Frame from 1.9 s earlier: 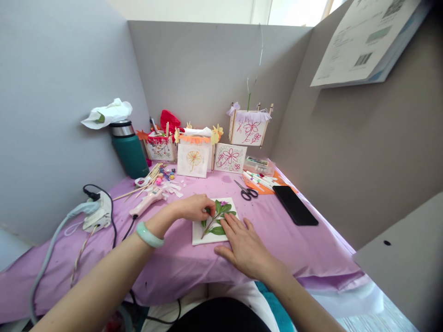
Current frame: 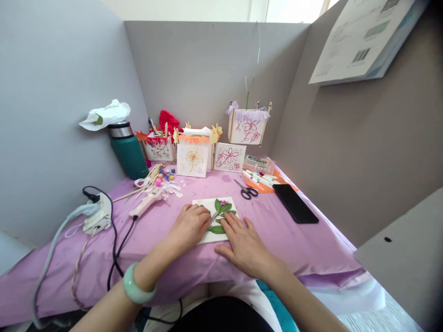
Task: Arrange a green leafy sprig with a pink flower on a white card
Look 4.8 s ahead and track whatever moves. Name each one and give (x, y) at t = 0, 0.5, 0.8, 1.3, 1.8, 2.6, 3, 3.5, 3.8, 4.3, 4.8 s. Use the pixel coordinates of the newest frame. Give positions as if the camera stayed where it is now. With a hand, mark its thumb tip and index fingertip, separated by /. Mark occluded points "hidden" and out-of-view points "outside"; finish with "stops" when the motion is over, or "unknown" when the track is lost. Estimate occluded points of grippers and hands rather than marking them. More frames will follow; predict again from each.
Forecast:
left hand: (210, 219)/(211, 221) (210, 223)/(213, 216) (208, 221)/(210, 214) (202, 231)/(200, 237) (202, 226)/(205, 226) (228, 233)/(224, 213) stops

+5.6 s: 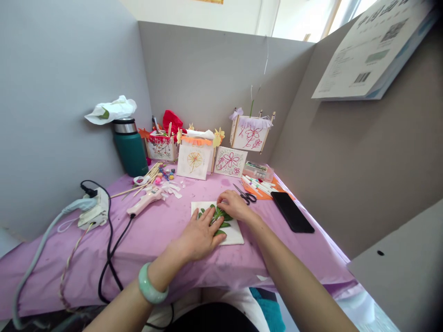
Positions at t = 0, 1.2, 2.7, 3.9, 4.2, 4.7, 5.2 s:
right hand: (219, 204)/(218, 205) (231, 211)/(231, 213) (227, 208)/(226, 210) (223, 203)/(221, 202) (221, 204)/(218, 206) (224, 203)/(223, 204) (228, 203)/(229, 207)

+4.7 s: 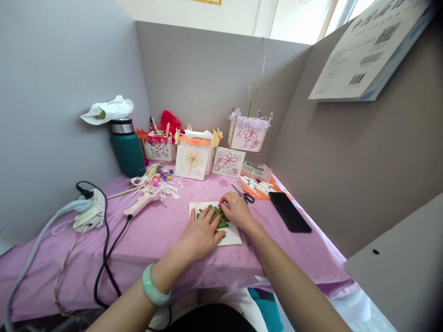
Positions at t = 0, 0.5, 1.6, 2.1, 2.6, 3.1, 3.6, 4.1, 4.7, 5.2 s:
left hand: (225, 231)/(222, 216) (225, 231)/(221, 216) (225, 231)/(222, 215) (221, 222)/(220, 208) (217, 240)/(217, 218) (221, 233)/(218, 213) (221, 231)/(216, 211) (220, 230)/(216, 212) (207, 205)/(206, 207) (209, 206)/(208, 207)
right hand: (222, 203)/(221, 204) (227, 204)/(227, 208) (229, 222)/(228, 224) (231, 227)/(224, 224) (212, 249)/(216, 221) (210, 245)/(218, 217) (209, 246)/(219, 217) (210, 246)/(218, 217) (216, 206)/(213, 207) (217, 208)/(213, 208)

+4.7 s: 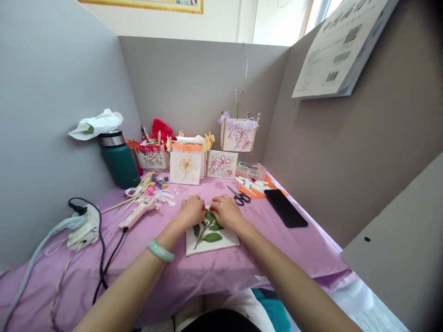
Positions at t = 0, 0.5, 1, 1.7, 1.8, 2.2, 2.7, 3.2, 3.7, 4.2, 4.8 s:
left hand: (203, 210)/(202, 211) (205, 211)/(204, 211) (201, 209)/(202, 211) (199, 209)/(199, 211) (199, 209)/(200, 210) (206, 209)/(202, 206) (209, 222)/(210, 218) (214, 229)/(213, 217) (205, 221)/(208, 213) (212, 234)/(211, 218) (213, 245)/(217, 241)
right hand: (212, 210)/(210, 211) (213, 211)/(209, 212) (211, 211)/(210, 213) (211, 209)/(209, 210) (210, 210)/(208, 209) (208, 212)/(207, 211) (216, 208)/(213, 210) (216, 214)/(211, 213) (223, 213)/(216, 212) (221, 240)/(219, 223) (221, 225)/(221, 230)

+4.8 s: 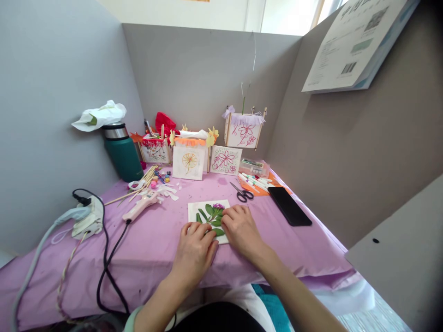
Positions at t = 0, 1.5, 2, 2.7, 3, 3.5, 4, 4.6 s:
left hand: (215, 240)/(219, 236) (223, 240)/(225, 231) (223, 240)/(224, 230) (205, 225)/(213, 219) (195, 215)/(200, 213) (202, 213)/(203, 217) stops
right hand: (223, 220)/(223, 225) (226, 216)/(226, 219) (225, 216)/(225, 221) (212, 233)/(213, 212) (200, 242)/(204, 215) stops

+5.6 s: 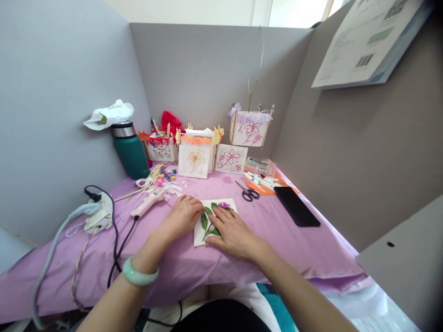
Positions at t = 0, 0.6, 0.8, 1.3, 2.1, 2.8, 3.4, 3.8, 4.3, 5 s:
black-handled scissors: (247, 192) (247, 192) (247, 192) (247, 192) (247, 192) (247, 191) (250, 189) (239, 235) (276, 263) (277, 261)
left hand: (202, 212)/(206, 214) (199, 216)/(202, 212) (199, 217)/(202, 218) (203, 222)/(203, 219) (208, 235)/(211, 225) (200, 232)/(205, 223) (208, 238)/(215, 231) (241, 257)/(245, 272) (254, 280)/(249, 279) (228, 236)/(228, 251)

